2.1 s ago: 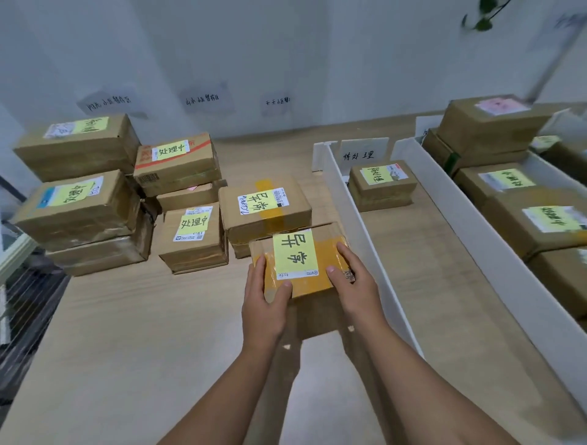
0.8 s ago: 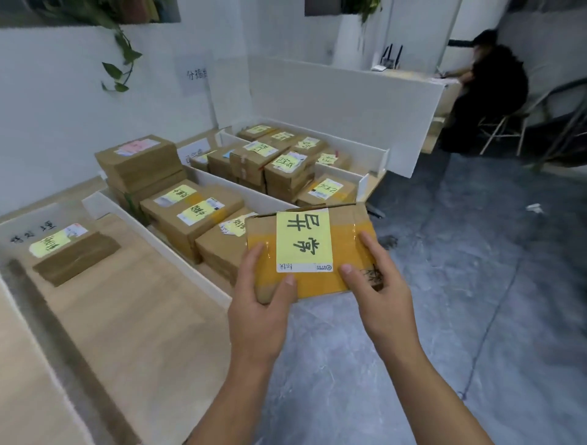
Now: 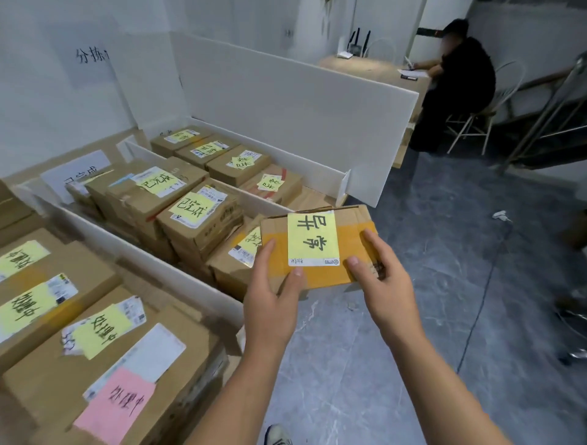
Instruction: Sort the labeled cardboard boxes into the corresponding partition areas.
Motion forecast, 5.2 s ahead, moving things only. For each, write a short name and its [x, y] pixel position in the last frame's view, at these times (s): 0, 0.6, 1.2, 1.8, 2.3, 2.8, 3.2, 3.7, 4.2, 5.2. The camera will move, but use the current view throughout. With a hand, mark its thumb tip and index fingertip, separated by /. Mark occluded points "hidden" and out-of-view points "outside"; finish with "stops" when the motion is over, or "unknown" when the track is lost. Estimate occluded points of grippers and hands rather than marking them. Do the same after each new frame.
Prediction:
small orange-taped box labeled 异常: [319, 248] [321, 164] [312, 174] [308, 192] [310, 193] [308, 199] stops
left hand: [297, 268]/[277, 240] [309, 183]/[286, 167] [312, 184]/[284, 178] [308, 204]/[284, 196] [305, 204]/[285, 196] [298, 174]/[275, 161] [275, 201]/[228, 202] [156, 435]/outside unknown
right hand: [352, 257]/[366, 229] [340, 167]/[341, 152] [322, 175]/[318, 164] [317, 190]/[312, 184] [316, 187]/[310, 181] [309, 160]/[301, 155] [281, 188]/[265, 177] [162, 345]/[128, 330] outside unknown

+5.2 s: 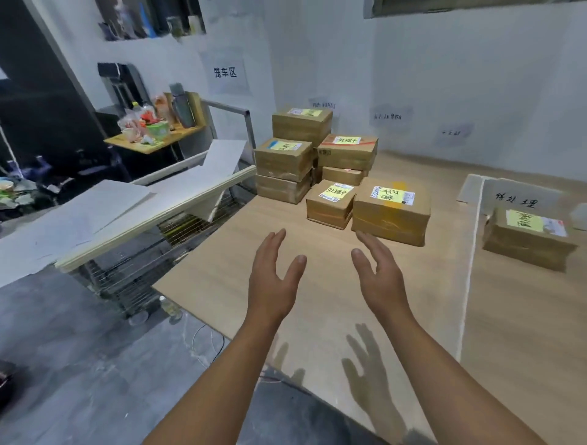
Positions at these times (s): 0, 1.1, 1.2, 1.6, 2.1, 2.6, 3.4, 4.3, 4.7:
wide box with yellow tape stripe labeled 异常: [392, 209] [390, 202] [390, 205] [390, 206] [388, 199] [374, 237] outside hidden hidden
left hand: [301, 253]/[285, 226] [369, 192]/[360, 184] [369, 195]/[360, 187] [371, 194]/[363, 187] [361, 191]/[354, 178] [327, 230]/[322, 202] [383, 402]/[390, 338] unknown
right hand: [355, 247]/[356, 229] [419, 202]/[427, 197] [421, 201]/[428, 198] [418, 200]/[426, 196] [416, 197]/[427, 189] [406, 251]/[432, 239] outside unknown

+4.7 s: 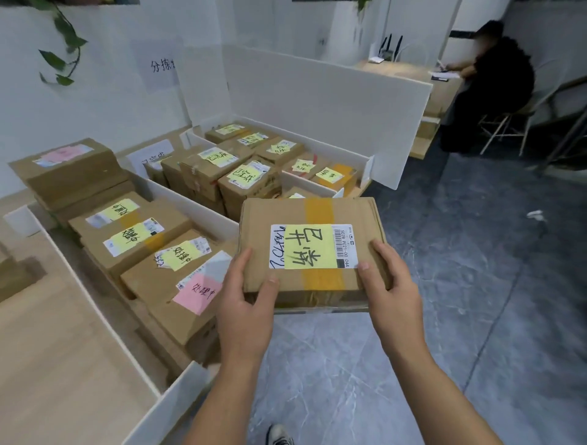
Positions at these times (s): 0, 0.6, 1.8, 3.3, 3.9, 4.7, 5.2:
wide box with yellow tape stripe labeled 异常: [313, 254] [334, 155] [316, 132] [314, 134] [330, 120] hidden hidden
left hand: [271, 270]/[252, 245] [310, 170]/[298, 151] [314, 141]/[295, 140] [308, 142]/[290, 142] [311, 131]/[292, 126] [193, 325]/[133, 353] outside
right hand: [364, 259]/[373, 237] [367, 158]/[372, 149] [330, 128]/[327, 123] [328, 128]/[323, 125] [317, 117]/[309, 112] [194, 253]/[167, 244] outside

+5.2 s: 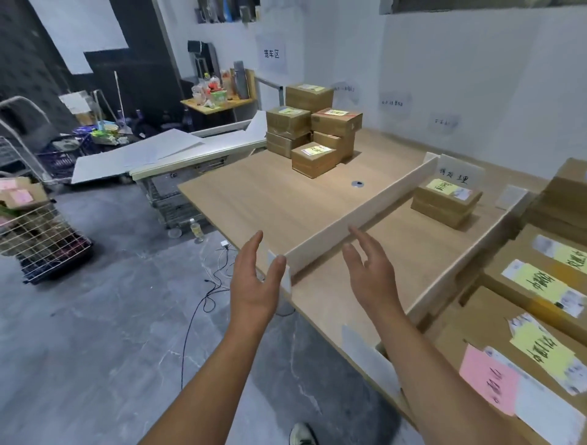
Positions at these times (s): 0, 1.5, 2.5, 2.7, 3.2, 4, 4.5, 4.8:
small box labeled 处理中: [315, 159] [315, 159] [311, 159] [301, 166] [260, 194] [300, 176] [368, 239] [422, 255]
left hand: [281, 253]/[262, 228] [252, 142]/[253, 134] [301, 152]/[302, 148] [290, 160]/[292, 155] [244, 186]/[252, 178] [277, 179]/[285, 158] [337, 238]/[352, 210] [385, 254]/[401, 224]
right hand: [348, 242]/[347, 224] [279, 147]/[287, 143] [309, 154]/[318, 153] [298, 162]/[307, 160] [253, 193]/[266, 190] [286, 187]/[302, 174] [354, 256]/[377, 244] [409, 275]/[439, 262]

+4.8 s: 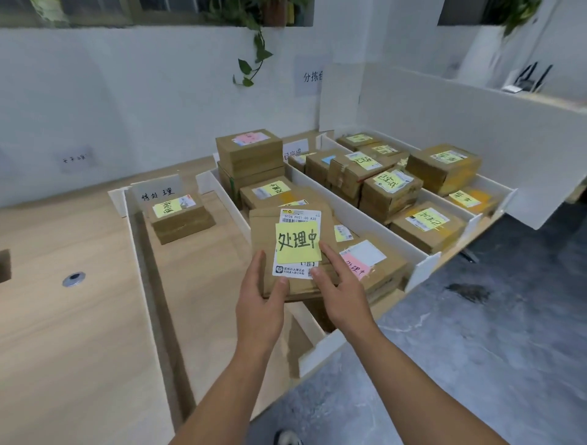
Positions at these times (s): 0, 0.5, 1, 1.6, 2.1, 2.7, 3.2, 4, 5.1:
small box labeled 处理中: [294, 250] [298, 183] [285, 156] [274, 165] [271, 171] [272, 176] stops
left hand: [281, 277]/[259, 247] [292, 201]/[273, 181] [286, 165]/[266, 153] [279, 170]/[258, 163] [273, 173]/[255, 166] [271, 172]/[255, 168] [267, 168]/[250, 162] [95, 302]/[45, 290] outside
right hand: [314, 267]/[319, 240] [318, 189]/[317, 173] [302, 157]/[299, 146] [292, 164]/[288, 155] [288, 166]/[283, 159] [286, 168]/[282, 163] [291, 154]/[287, 147] [154, 252]/[142, 236] outside

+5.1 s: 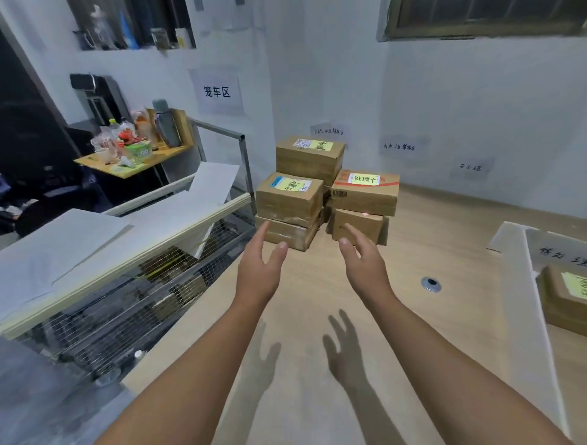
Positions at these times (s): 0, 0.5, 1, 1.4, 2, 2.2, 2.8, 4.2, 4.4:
box with blue-edged sticker labeled 处理中 512: [291, 196] [291, 196] [289, 194] [287, 193] [333, 241] [392, 297] outside outside outside
left hand: [282, 241]/[268, 218] [256, 189]/[253, 175] [265, 181]/[262, 175] [261, 184]/[260, 175] [297, 235]/[295, 212] [345, 286]/[344, 256] outside outside outside
right hand: [345, 238]/[345, 222] [304, 198]/[311, 191] [300, 191]/[309, 185] [295, 190]/[304, 183] [350, 253]/[358, 236] [418, 330]/[439, 311] unknown

